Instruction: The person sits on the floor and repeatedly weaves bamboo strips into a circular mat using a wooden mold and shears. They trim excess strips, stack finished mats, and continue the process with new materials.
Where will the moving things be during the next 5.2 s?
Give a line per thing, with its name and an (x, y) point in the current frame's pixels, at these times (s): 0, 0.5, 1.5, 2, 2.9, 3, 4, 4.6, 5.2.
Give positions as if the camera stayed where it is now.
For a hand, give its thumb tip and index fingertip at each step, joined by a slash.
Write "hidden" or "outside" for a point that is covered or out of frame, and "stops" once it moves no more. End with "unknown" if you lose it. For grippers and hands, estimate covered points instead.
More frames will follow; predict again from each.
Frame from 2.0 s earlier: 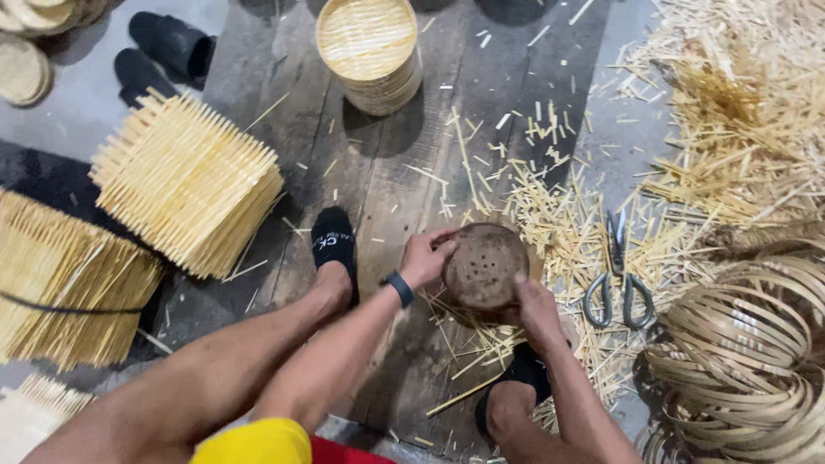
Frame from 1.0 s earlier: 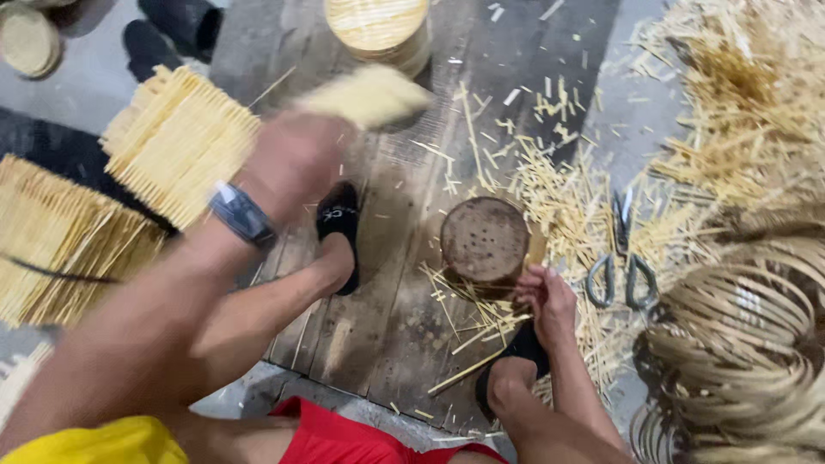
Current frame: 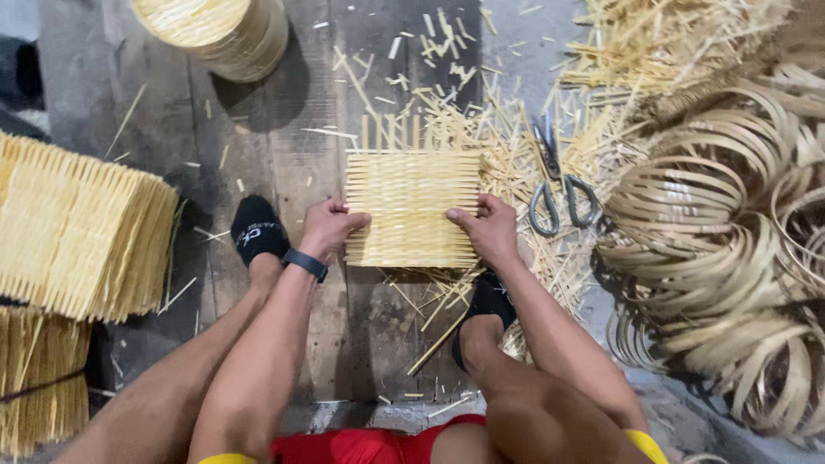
thin bamboo ring: hidden hidden (525, 348) (456, 362) (421, 280) (422, 273) (408, 216) stops
left hand: (365, 216)/(356, 211) (329, 198)/(303, 179) (464, 264)/(473, 276) (383, 203)/(403, 280) (378, 195)/(360, 224) (374, 191)/(368, 220) (362, 208)/(359, 200) (364, 207)/(356, 199) (392, 172)/(390, 160)
right hand: (451, 213)/(459, 202) (764, 224)/(782, 224) (519, 293)/(537, 271) (410, 285)/(430, 284) (471, 208)/(491, 243) (482, 201)/(476, 237) (453, 208)/(459, 202) (455, 205)/(462, 200) (384, 263)/(393, 204)

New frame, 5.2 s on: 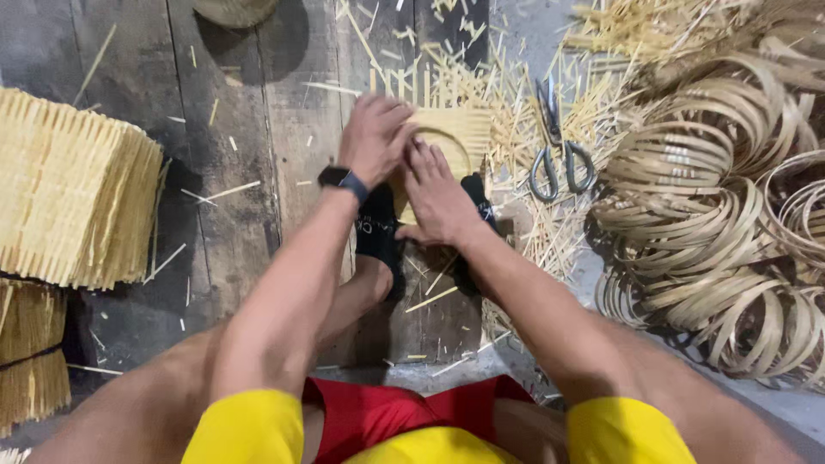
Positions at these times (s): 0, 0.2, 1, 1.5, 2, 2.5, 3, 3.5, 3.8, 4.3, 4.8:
round wooden mold: hidden hidden hidden hidden hidden hidden (421, 176) (439, 159) (434, 163) (436, 158) (451, 162)
woven bamboo mat: (436, 155) (437, 153) (443, 149) (439, 146) (428, 162) (441, 172) (439, 182) (448, 153) (444, 158) (443, 155) (457, 159)
metal shears: (556, 143) (556, 143) (556, 143) (556, 143) (556, 143) (556, 143) (555, 146) (559, 168) (530, 183) (502, 180) (491, 168)
left hand: (408, 129)/(404, 116) (427, 120)/(428, 110) (424, 125)/(427, 113) (425, 123)/(425, 115) (428, 110)/(418, 121) (438, 162)/(432, 133) (408, 194)/(399, 182) (454, 191)/(429, 122) (450, 194)/(418, 133) (463, 189)/(436, 129) (463, 198)/(467, 139)
right hand: (399, 223)/(408, 162) (396, 226)/(401, 169) (398, 223)/(403, 173) (398, 211)/(397, 171) (440, 113)/(448, 139) (594, 110)/(600, 141) (549, 187)/(575, 168) (543, 196)/(555, 194) (509, 185)/(502, 201) (506, 194)/(538, 182) (510, 182)/(538, 165)

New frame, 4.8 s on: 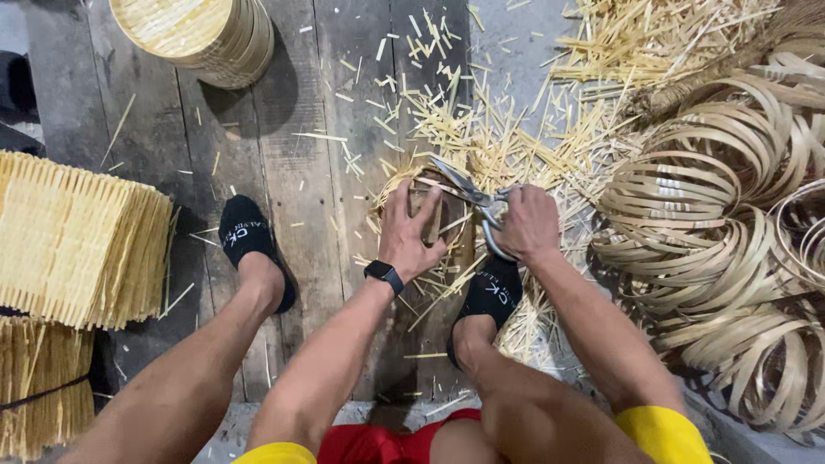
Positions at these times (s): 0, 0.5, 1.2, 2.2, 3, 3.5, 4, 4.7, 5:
round wooden mold: (423, 206) (425, 217) (415, 206) (422, 207) (422, 216) (428, 212) (443, 226) stops
thin bamboo ring: hidden hidden hidden (422, 210) (421, 217) (425, 214) (442, 222) (443, 228) (441, 229)
metal shears: (482, 201) (483, 200) (483, 195) (479, 193) (483, 189) (559, 180) stops
left hand: (439, 240)/(436, 184) (424, 247)/(441, 195) (446, 224)/(415, 174) (442, 233)/(424, 187) (436, 241)/(442, 191) (444, 221)/(405, 180) (432, 182)/(429, 176) (413, 225)/(405, 218) (403, 227)/(391, 223)
right hand: (493, 219)/(521, 201) (502, 208)/(515, 199) (500, 210)/(522, 192) (498, 216)/(516, 206) (511, 208)/(518, 198) (520, 196)/(533, 207) (470, 208)/(474, 205) (479, 233)/(475, 230) (479, 230)/(478, 232)

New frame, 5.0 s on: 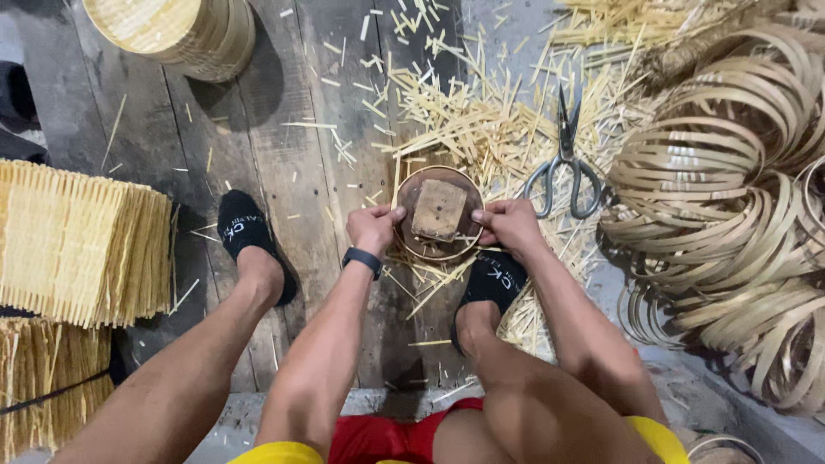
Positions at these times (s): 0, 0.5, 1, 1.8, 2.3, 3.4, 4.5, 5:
round wooden mold: (438, 213) (434, 207) (449, 215) (464, 240) (468, 249) (467, 247) (393, 203) (390, 206)
woven bamboo mat: hidden hidden (429, 190) (378, 189) (375, 214) outside (104, 1) (104, 1)
thin bamboo ring: (438, 214) (433, 208) (431, 190) (380, 189) (379, 213) outside outside outside
woven bamboo mat: (64, 242) (64, 242) (64, 242) (64, 242) (64, 242) (64, 242) (52, 240) outside
left hand: (399, 214)/(388, 211) (416, 236)/(416, 230) (428, 201)/(419, 179) (336, 204)/(346, 201) (343, 258)/(362, 242) (164, 40)/(171, 28) (116, 261)/(74, 255) (260, 304)/(255, 276)
right hand: (476, 213)/(476, 215) (464, 228)/(462, 235) (437, 225)/(458, 202) (479, 254)/(473, 237) (485, 256)/(478, 231) (487, 254)/(477, 236) (425, 249)/(430, 243) (524, 202)/(545, 182)

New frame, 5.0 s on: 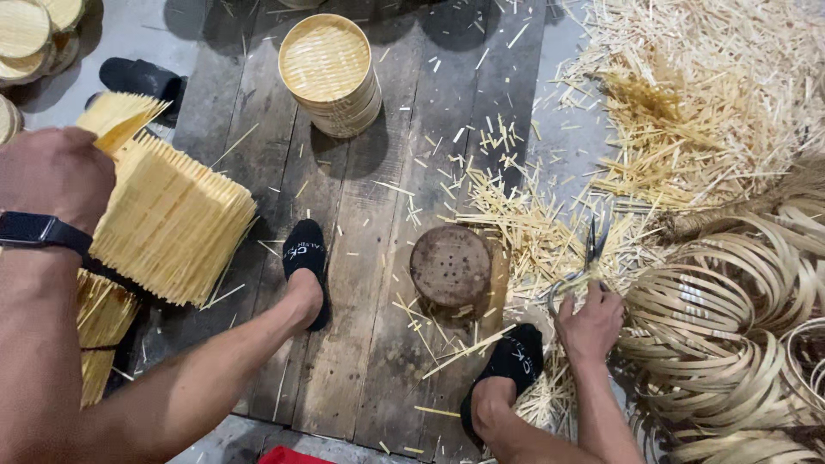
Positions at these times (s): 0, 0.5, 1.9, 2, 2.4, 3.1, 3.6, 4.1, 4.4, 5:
woven bamboo mat: (119, 119) (145, 218) (453, 265) stops
woven bamboo mat: (129, 129) (183, 225) stops
left hand: (329, 312)/(327, 288) (322, 299)/(329, 283) (415, 255)/(404, 242) (425, 261)/(416, 229) (438, 306)/(456, 272) (471, 296)/(482, 262) (542, 304)/(544, 277) (504, 315)/(504, 293) (508, 317)/(510, 295) (503, 327)/(504, 304)
right hand: (560, 295)/(581, 283) (525, 312)/(527, 306) (491, 276)/(501, 266) (490, 275)/(500, 265) (491, 274)/(500, 262) (816, 397)/outside outside (795, 379)/(793, 385) outside outside

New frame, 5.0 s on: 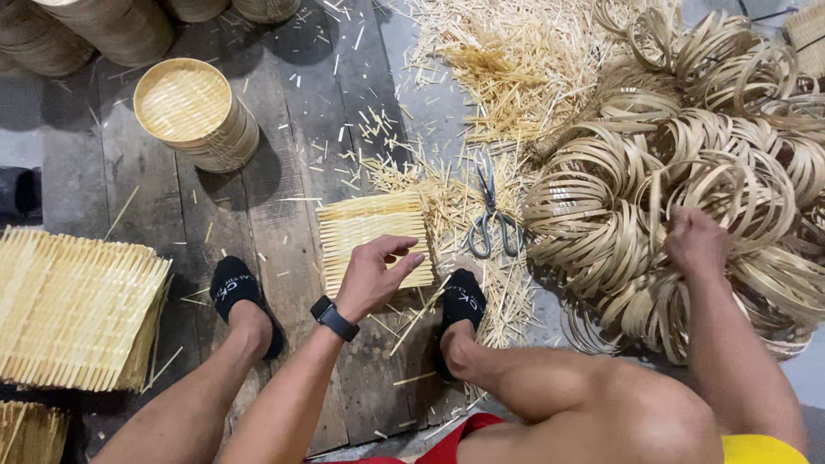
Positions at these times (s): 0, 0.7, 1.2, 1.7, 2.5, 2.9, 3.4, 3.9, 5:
woven bamboo mat: (375, 244) (375, 244) (375, 244) (375, 244) (375, 244) (375, 244) (375, 244) (375, 244) (381, 226)
thin bamboo ring: (696, 206) (574, 244) (434, 287) (410, 260) (363, 213) (375, 241) (375, 243) (377, 246) (377, 237)
left hand: (418, 256)/(414, 241) (423, 178)/(437, 180) (377, 180)/(400, 221) (347, 193)/(371, 213) (303, 202)/(310, 209) (336, 244)/(331, 241) (337, 246)/(332, 243) (340, 252)/(332, 247) (365, 203)/(368, 199)
right hand: (674, 215)/(670, 227) (476, 286)/(483, 247) (405, 245)/(405, 228) (390, 208)/(400, 183) (411, 212)/(413, 205) (410, 232)/(415, 227) (411, 235)/(416, 229) (410, 232)/(414, 228) (357, 285)/(355, 244)

